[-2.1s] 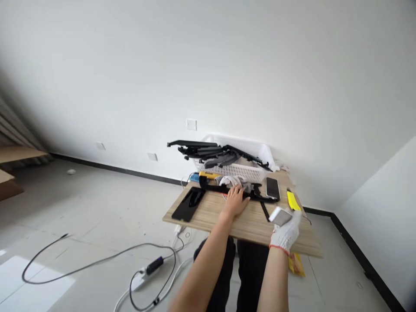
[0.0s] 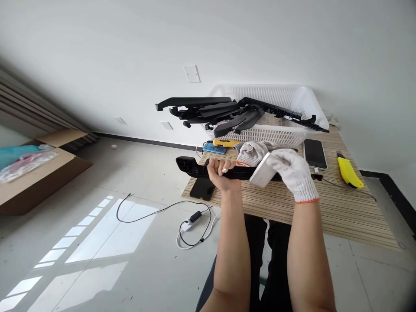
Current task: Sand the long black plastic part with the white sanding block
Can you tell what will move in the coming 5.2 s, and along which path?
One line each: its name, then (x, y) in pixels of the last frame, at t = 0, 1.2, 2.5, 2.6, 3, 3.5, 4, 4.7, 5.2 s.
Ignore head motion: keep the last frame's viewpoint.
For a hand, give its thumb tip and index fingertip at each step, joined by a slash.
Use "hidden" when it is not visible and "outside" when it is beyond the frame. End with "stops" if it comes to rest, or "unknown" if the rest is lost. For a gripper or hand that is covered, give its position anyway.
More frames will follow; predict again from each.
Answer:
long black plastic part: (240, 172) (240, 174) (239, 174) (235, 174) (230, 170) (228, 171) (228, 170) stops
white sanding block: (263, 171) (274, 173) (346, 153) (332, 155) (289, 159) (266, 162) (285, 157) (314, 148) (308, 150)
left hand: (213, 157)/(215, 173) (213, 157)/(215, 174) (198, 161)/(199, 178) (194, 163)/(196, 179) (185, 174)/(191, 185) (186, 176)/(193, 186) (184, 176)/(193, 186) (185, 177)/(195, 186) (184, 176)/(197, 184)
right hand: (264, 160)/(267, 159) (279, 176)/(280, 165) (349, 161)/(354, 163) (341, 163)/(348, 162) (298, 156)/(306, 156) (271, 159)/(287, 141) unknown

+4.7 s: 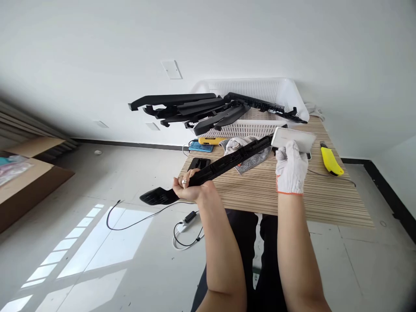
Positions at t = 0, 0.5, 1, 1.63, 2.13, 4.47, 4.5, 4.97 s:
long black plastic part: (216, 167) (218, 167) (218, 165) (210, 167) (201, 169) stops
white sanding block: (294, 140) (289, 142) (278, 140) (264, 138) (268, 137) (244, 141) (243, 141) (240, 144)
left hand: (169, 178)/(181, 186) (168, 177)/(183, 185) (169, 180)/(184, 185) (160, 185)/(182, 186) (147, 183)/(171, 185) (150, 183)/(171, 187) stops
right hand: (278, 139)/(283, 143) (274, 139)/(277, 144) (266, 141)/(270, 142) (264, 136)/(268, 139) (264, 137)/(266, 143) (254, 145)/(250, 132) (252, 146)/(247, 133) (243, 148)/(245, 137)

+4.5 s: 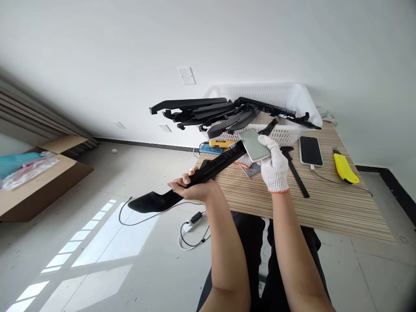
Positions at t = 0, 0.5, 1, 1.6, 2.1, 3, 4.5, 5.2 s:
white sanding block: (255, 146) (251, 148) (270, 138) (265, 138) (273, 139) (261, 144) (270, 150) (264, 152)
left hand: (166, 182)/(185, 187) (167, 181)/(185, 187) (164, 182)/(183, 186) (166, 183)/(185, 187) (165, 182)/(186, 185) (166, 180)/(187, 185) (179, 171)/(190, 179) (180, 171)/(187, 179)
right hand: (264, 151)/(259, 138) (255, 153)/(257, 141) (273, 149)/(272, 137) (270, 149)/(270, 142) (275, 149)/(274, 142) (271, 142)/(264, 149) (273, 153)/(270, 155) (269, 154)/(265, 155)

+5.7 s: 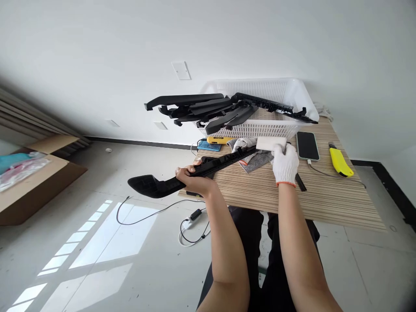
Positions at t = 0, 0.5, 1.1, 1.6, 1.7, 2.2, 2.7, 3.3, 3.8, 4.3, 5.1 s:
white sanding block: hidden hidden (273, 143) (261, 149) (264, 152) (262, 153) (259, 153) (255, 153) (268, 146) (251, 149) (263, 149)

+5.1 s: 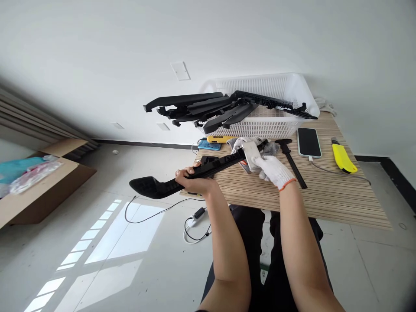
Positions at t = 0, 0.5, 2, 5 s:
white sanding block: (262, 147) (270, 147) (254, 152) (255, 154)

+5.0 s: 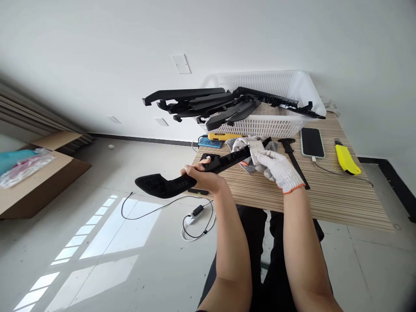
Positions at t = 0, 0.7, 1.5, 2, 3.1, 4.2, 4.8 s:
long black plastic part: (216, 166) (216, 165) (216, 164) (217, 164) (218, 165) (226, 169) (219, 169)
white sanding block: (257, 153) (265, 159) (268, 147) hidden (274, 149) (277, 179) (281, 167)
left hand: (188, 165)/(192, 173) (188, 164)/(192, 171) (187, 164)/(191, 171) (188, 163)/(191, 170) (181, 166)/(186, 177) (193, 155)/(197, 166) (189, 159)/(193, 170)
right hand: (256, 155)/(259, 158) (262, 164)/(261, 153) (277, 136)/(270, 149) unknown

